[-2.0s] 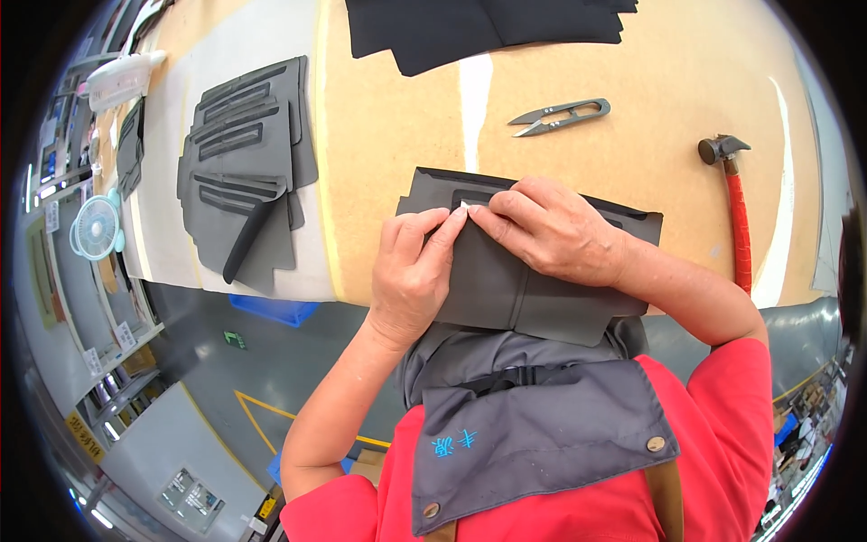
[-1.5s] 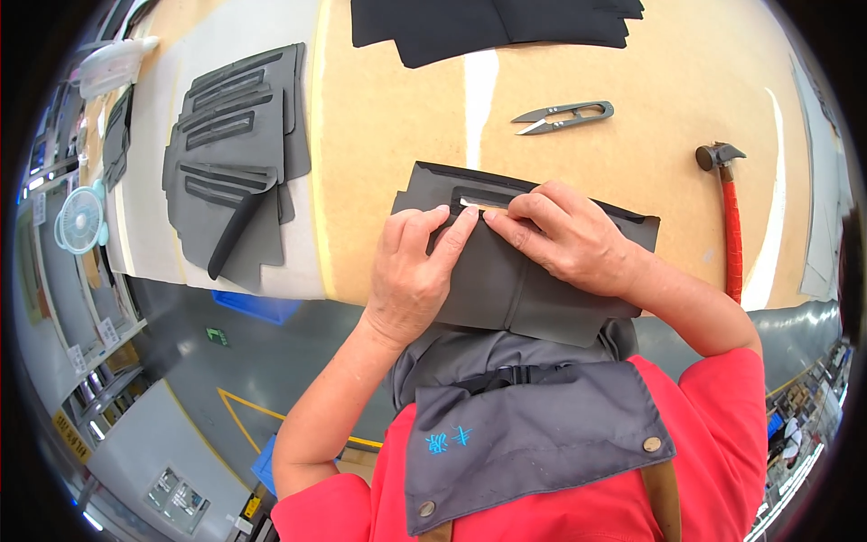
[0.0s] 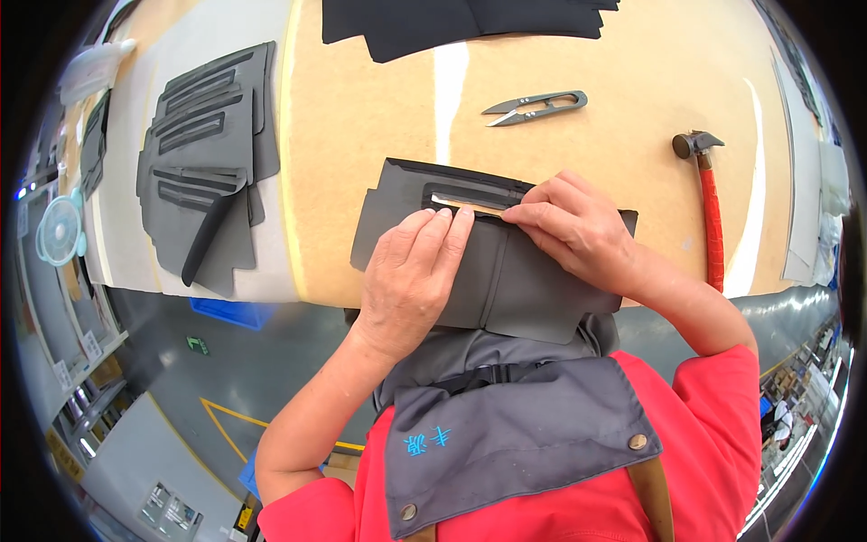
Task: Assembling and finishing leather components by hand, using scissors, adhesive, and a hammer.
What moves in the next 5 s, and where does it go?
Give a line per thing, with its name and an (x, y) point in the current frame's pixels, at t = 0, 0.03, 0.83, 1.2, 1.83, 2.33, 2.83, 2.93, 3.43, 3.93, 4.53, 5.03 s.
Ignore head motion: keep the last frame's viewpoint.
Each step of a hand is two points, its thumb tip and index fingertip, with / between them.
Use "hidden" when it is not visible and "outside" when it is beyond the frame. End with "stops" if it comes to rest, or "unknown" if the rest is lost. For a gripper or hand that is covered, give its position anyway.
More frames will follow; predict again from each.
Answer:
gray and black slotted leather panel: (494, 255) (495, 255) (502, 259) (505, 260) (509, 262) (514, 267) (524, 270) (526, 271) (466, 257) (481, 254) stops
left hand: (441, 253)/(467, 212) (442, 254)/(468, 213) (468, 265)/(492, 221) (472, 267)/(497, 224) (479, 273)/(505, 231) (477, 272)/(517, 230) (489, 278)/(523, 235) (494, 280)/(530, 237) (511, 287)/(541, 242) (526, 293)/(550, 248) (531, 295)/(560, 251) (531, 295)/(560, 251)
right hand: (528, 227)/(513, 214) (530, 228)/(514, 215) (548, 240)/(524, 222) (548, 249)/(524, 227) (561, 252)/(533, 228) (565, 254)/(539, 230) (574, 253)/(550, 231) (576, 255)/(550, 236) (589, 264)/(569, 239) (598, 271)/(580, 246) (604, 279)/(585, 248) (607, 276)/(584, 251)

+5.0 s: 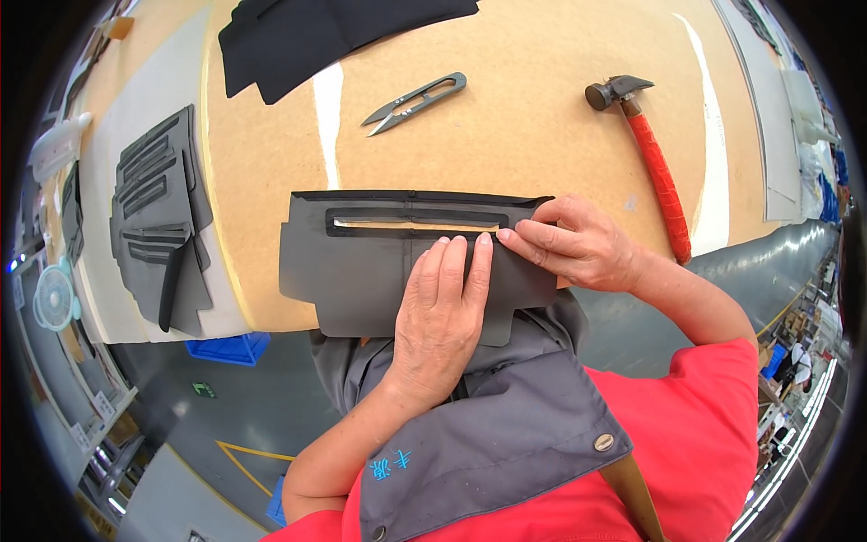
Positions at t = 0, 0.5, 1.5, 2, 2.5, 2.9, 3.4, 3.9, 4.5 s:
gray and black slotted leather panel: (405, 259) (404, 260) (377, 162) (350, 147) (365, 157) (366, 161) (371, 168) stops
left hand: (464, 290)/(481, 241) (461, 292)/(477, 242) (329, 159)/(359, 158) (282, 242)/(270, 229) (295, 246)/(286, 235) (297, 245)/(286, 232) (296, 241)/(284, 238) (298, 248)/(285, 248) (294, 254)/(284, 246)
right hand: (548, 256)/(509, 234) (546, 259)/(508, 237) (440, 180)/(414, 162) (330, 230)/(324, 219) (334, 241)/(334, 231) (343, 241)/(314, 237) (354, 251)/(310, 240) stops

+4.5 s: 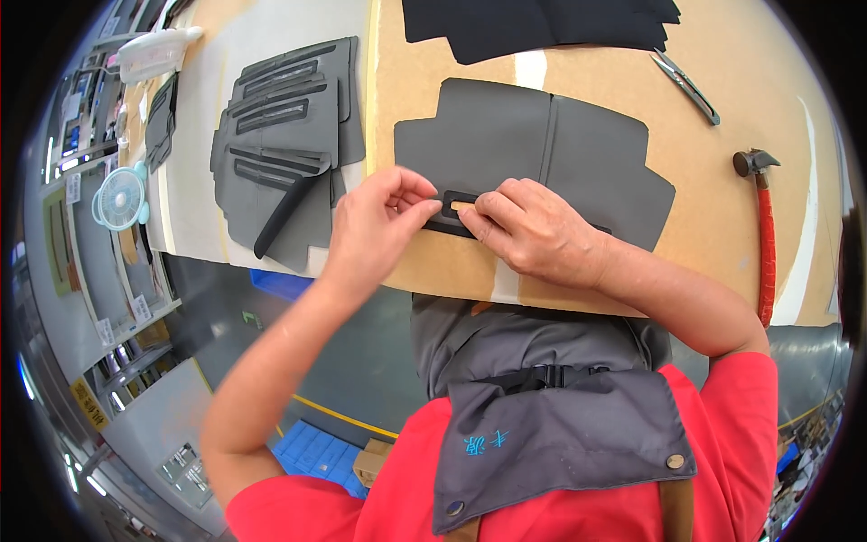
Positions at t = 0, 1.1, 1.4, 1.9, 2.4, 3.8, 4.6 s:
gray and black slotted leather panel: (542, 163) (538, 168) (539, 173) (538, 171) (540, 176) (543, 183) (541, 189)
left hand: (440, 217)/(431, 207) (452, 249)/(468, 214) (457, 249)/(474, 216) (465, 262)/(485, 226) (464, 265)/(487, 229) (485, 280)/(515, 245) (495, 291)/(519, 258)
right hand: (499, 232)/(470, 209) (532, 237)/(507, 224) (532, 241)/(514, 222) (537, 238)/(525, 223) (548, 249)/(523, 234) (568, 277)/(538, 248) (571, 282)/(544, 254)

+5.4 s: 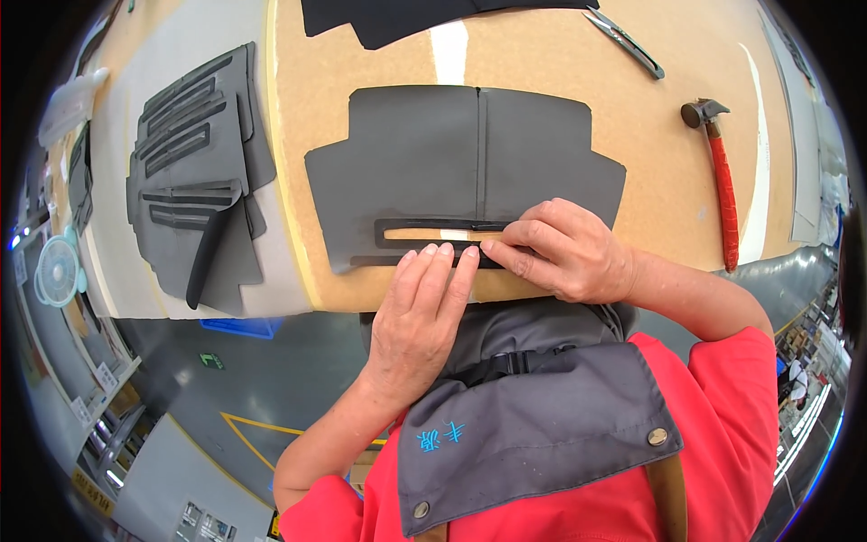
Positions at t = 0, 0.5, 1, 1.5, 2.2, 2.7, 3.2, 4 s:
left hand: (446, 291)/(468, 249) (449, 291)/(476, 247) (454, 292)/(486, 245) (476, 292)/(500, 245) (496, 292)/(525, 249) (505, 298)/(528, 253) stops
right hand: (523, 259)/(499, 243) (535, 254)/(507, 241) (546, 256)/(515, 240) (557, 258)/(530, 243) (576, 254)/(548, 242) (579, 262)/(556, 245) (576, 262)/(553, 247) (578, 273)/(559, 244)

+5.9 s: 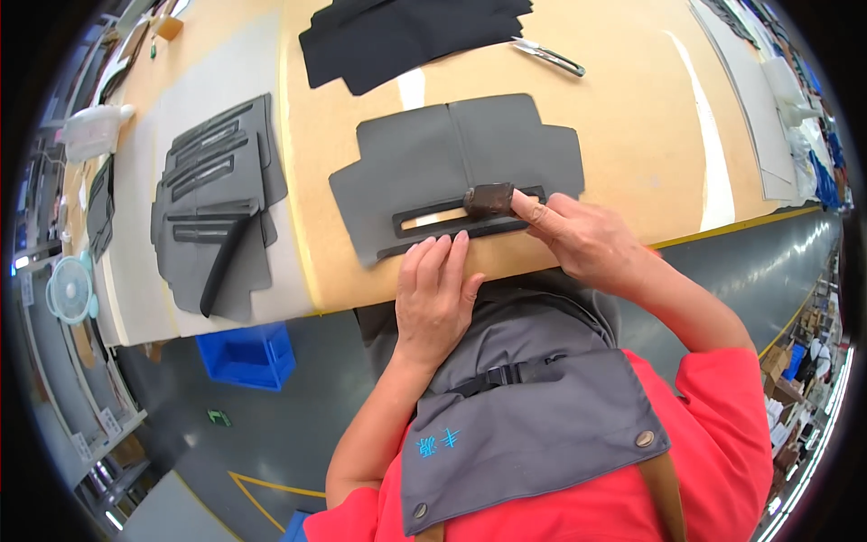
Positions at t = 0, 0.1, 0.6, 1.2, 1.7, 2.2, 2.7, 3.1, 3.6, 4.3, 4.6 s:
gray and black slotted leather panel: (457, 169) (456, 169) (457, 171) (456, 172) (456, 172) (453, 179) (437, 58) (422, 52) (421, 25) stops
gray leather panel with curled corner: (210, 252) (210, 252) (210, 252) (210, 252) (210, 252) (210, 252) (210, 252) (210, 252) (210, 252) (222, 257) (231, 211)
red-handled hammer: (539, 214) (547, 207) (556, 220) (589, 218) (595, 211) (653, 134) stops
gray thread snips: (550, 57) (550, 57) (550, 57) (550, 57) (550, 57) (550, 57) (550, 57) (540, 61) (569, 54) (610, 48) (610, 48)
left hand: (477, 273)/(461, 235) (478, 271)/(463, 234) (479, 276)/(463, 238) (472, 277)/(460, 239) (469, 281)/(458, 242) (418, 297)/(395, 245) (317, 48)/(306, 44) (325, 60)/(300, 48) (408, 95)/(389, 59) (197, 271)/(183, 269) (276, 235)/(255, 205)
right hand: (548, 230)/(517, 203) (555, 229)/(523, 194) (564, 235)/(530, 198) (591, 237)/(570, 199) (592, 219)/(577, 177) (565, 268)/(559, 214) outside (538, 63)/(543, 46) (553, 25)/(550, 1) (250, 218)/(225, 188) (302, 111)/(309, 147)

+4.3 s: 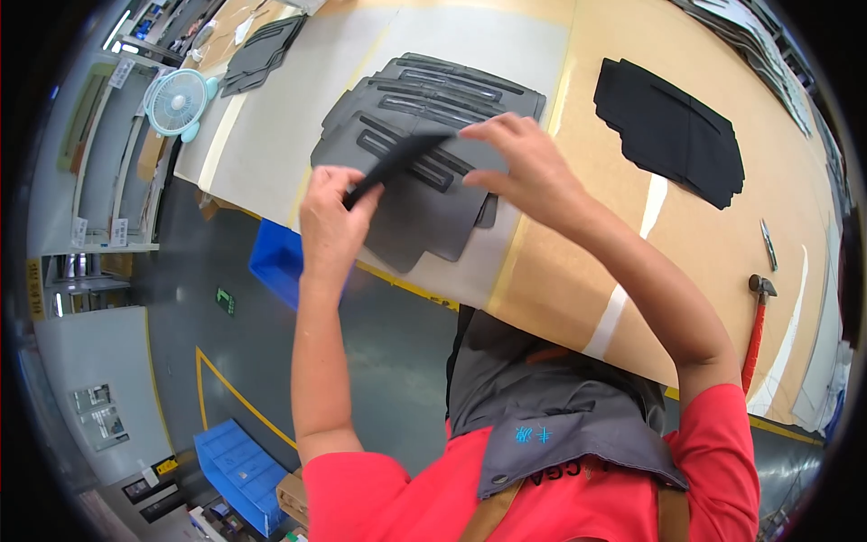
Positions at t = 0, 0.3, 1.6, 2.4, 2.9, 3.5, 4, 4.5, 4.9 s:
gray leather panel with curled corner: (413, 196) (483, 176) (637, 309) (628, 295) (624, 300) stops
left hand: (377, 189)/(361, 176) (514, 230)/(523, 195) (614, 301)/(620, 245) (574, 227)/(567, 226) (577, 232)/(567, 227) (591, 253)/(603, 227) (587, 257)/(602, 233) (586, 260)/(602, 235) (584, 251)/(608, 220)
right hand: (473, 188)/(466, 143) (610, 161)/(567, 176) (634, 246)/(635, 235) (690, 306)/(694, 288) (669, 256)/(672, 235) (627, 239)/(625, 228) (631, 255)/(621, 231) (611, 249)/(603, 218) (638, 260)/(625, 235)

